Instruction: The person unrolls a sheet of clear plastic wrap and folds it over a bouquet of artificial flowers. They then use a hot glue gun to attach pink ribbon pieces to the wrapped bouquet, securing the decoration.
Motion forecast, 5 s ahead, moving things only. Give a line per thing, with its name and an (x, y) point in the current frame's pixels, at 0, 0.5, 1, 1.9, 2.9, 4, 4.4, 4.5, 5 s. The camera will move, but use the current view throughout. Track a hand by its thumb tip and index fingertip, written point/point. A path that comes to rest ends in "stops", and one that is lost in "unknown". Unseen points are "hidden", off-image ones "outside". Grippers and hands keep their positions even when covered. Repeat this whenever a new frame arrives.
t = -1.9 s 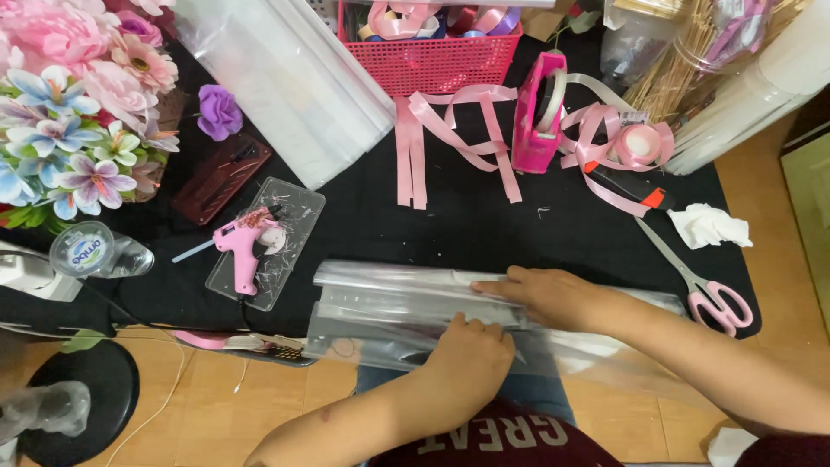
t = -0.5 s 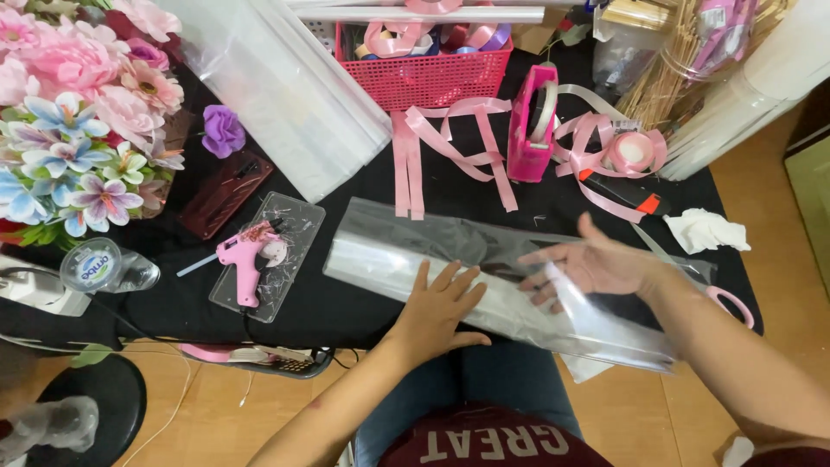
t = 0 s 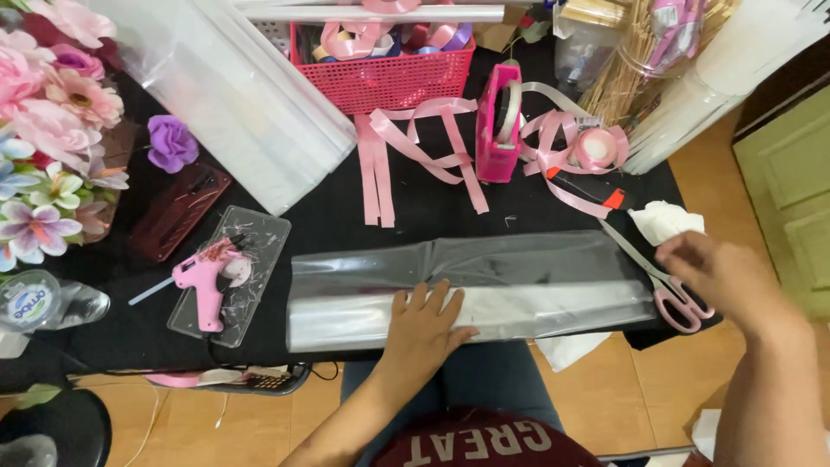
pink-handled scissors: (658, 278) (641, 276) (689, 252) (475, 299) stops
left hand: (475, 330)/(459, 294) (460, 320)/(449, 281) (459, 320)/(449, 284) (399, 270)/(403, 248) (342, 256)/(360, 249) (318, 254)/(332, 261) (321, 259)/(340, 234) (354, 268)/(369, 235) (477, 320)/(458, 275)
right hand: (662, 260)/(660, 264) (648, 288)/(649, 274) (687, 270)/(687, 253) (496, 277)/(487, 257) (578, 244)/(567, 244) (621, 253)/(590, 249) (619, 252)/(592, 248) (620, 251)/(592, 246) (558, 269)/(548, 244)

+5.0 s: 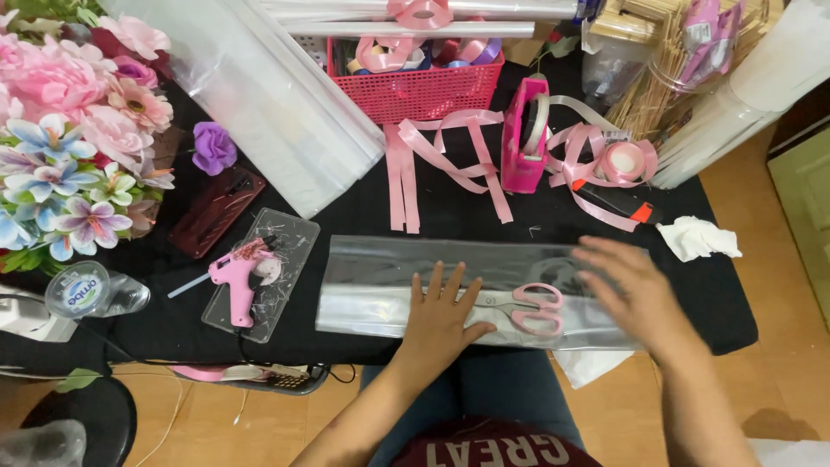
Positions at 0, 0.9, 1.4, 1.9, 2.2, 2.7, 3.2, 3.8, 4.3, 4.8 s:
short pink ribbon strip: (441, 165) (441, 165) (441, 165) (435, 157) (436, 139) (457, 250) (489, 358) (488, 282) (482, 268) (451, 262)
left hand: (496, 327)/(479, 282) (480, 302)/(450, 259) (434, 299)/(433, 286) (390, 313)/(377, 298) (393, 313)/(385, 300) (418, 308)/(371, 299) (470, 357)/(477, 334) (462, 295)/(474, 280) (456, 281)/(468, 271) (433, 269)/(435, 251)
right hand: (580, 278)/(570, 253) (504, 313)/(500, 276) (514, 307)/(506, 283) (459, 179)/(454, 164) (458, 142)/(460, 145) (485, 270)/(479, 270) (514, 360)/(513, 345) (516, 284)/(498, 273) (499, 274)/(483, 261) (465, 278)/(461, 266)

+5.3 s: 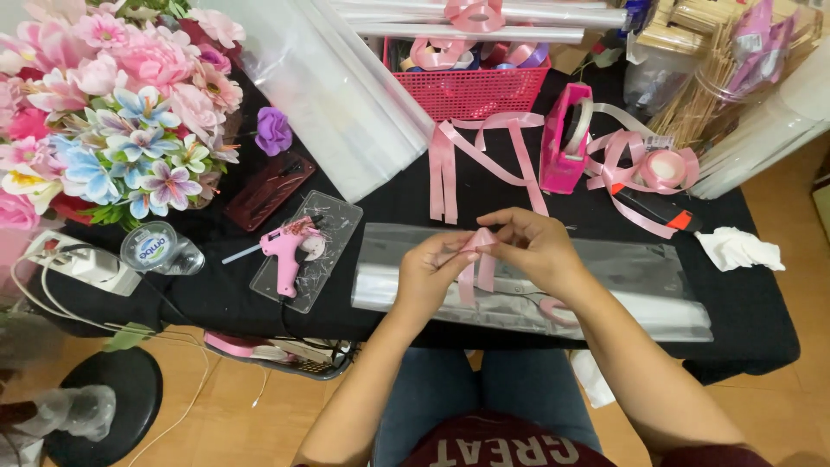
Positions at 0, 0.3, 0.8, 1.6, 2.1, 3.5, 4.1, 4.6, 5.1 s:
short pink ribbon strip: (482, 239) (478, 244) (454, 243) (412, 240) (410, 230) (412, 232) (403, 240) stops
left hand: (477, 256)/(470, 234) (480, 263)/(467, 222) (452, 254)/(435, 195) (418, 241)/(415, 176) (453, 279)/(414, 246) (453, 271)/(413, 247) stops
right hand: (486, 249)/(482, 226) (476, 258)/(474, 236) (461, 244)/(453, 234) (419, 235)/(414, 216) (418, 230)/(417, 215) (423, 230)/(418, 218) (427, 245)/(415, 239) stops

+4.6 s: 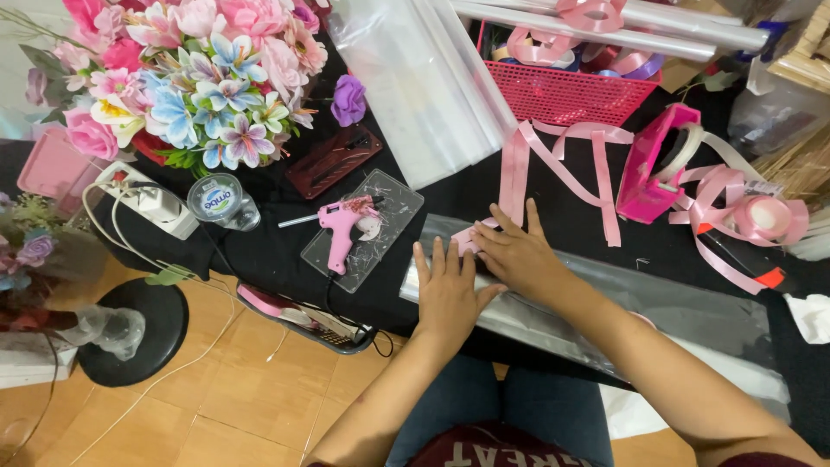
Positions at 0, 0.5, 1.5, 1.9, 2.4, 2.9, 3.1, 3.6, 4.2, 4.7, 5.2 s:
pink hot glue gun: (340, 219) (340, 219) (340, 219) (340, 219) (340, 219) (340, 219) (344, 220) (334, 204) (409, 231) (426, 228) (430, 227)
left hand: (507, 286)/(469, 252) (503, 282)/(471, 248) (502, 283)/(472, 249) (504, 283)/(466, 249) (502, 283)/(465, 249) (444, 256)/(419, 238) (365, 247)/(339, 247) (356, 240)/(345, 236) (405, 258)/(406, 245) (430, 255)/(408, 217) (433, 259)/(417, 220)

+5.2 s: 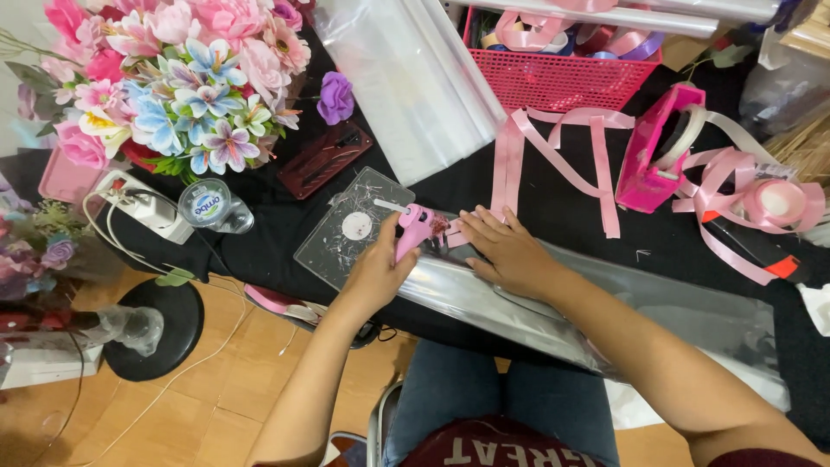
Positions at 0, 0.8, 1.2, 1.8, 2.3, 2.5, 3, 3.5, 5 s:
pink hot glue gun: (416, 223) (429, 224) (417, 227) (428, 238) (428, 238) (428, 238) (444, 235) (321, 208) (327, 223)
left hand: (419, 255)/(403, 216) (422, 255)/(419, 206) (416, 261)/(400, 206) (426, 270)/(413, 219) (426, 270)/(418, 217) (425, 273)/(418, 219) (426, 266)/(432, 211) (331, 234)/(324, 229) (479, 268)/(479, 246)

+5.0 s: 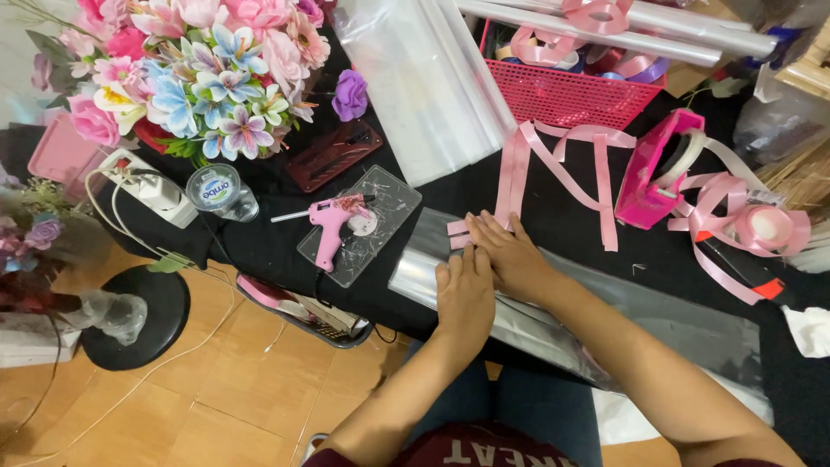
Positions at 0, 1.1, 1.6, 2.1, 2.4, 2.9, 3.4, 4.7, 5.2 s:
short pink ribbon strip: (460, 233) (460, 229) (481, 241) (494, 238) (494, 237) (516, 231) (611, 234) (572, 234) (568, 230)
left hand: (479, 272)/(480, 250) (476, 273)/(472, 253) (464, 273)/(464, 266) (462, 265)/(464, 265) (459, 255)/(464, 261) (481, 237)/(490, 240) (577, 254)/(582, 248) (534, 235)/(543, 232) (532, 245)/(542, 236)
right hand: (473, 265)/(466, 222) (472, 262)/(465, 232) (485, 226)/(472, 229) (488, 216)/(472, 222) (478, 220)/(473, 226) (507, 208)/(500, 207) (637, 252)/(633, 230) (595, 262)/(593, 253) (590, 264)/(588, 252)

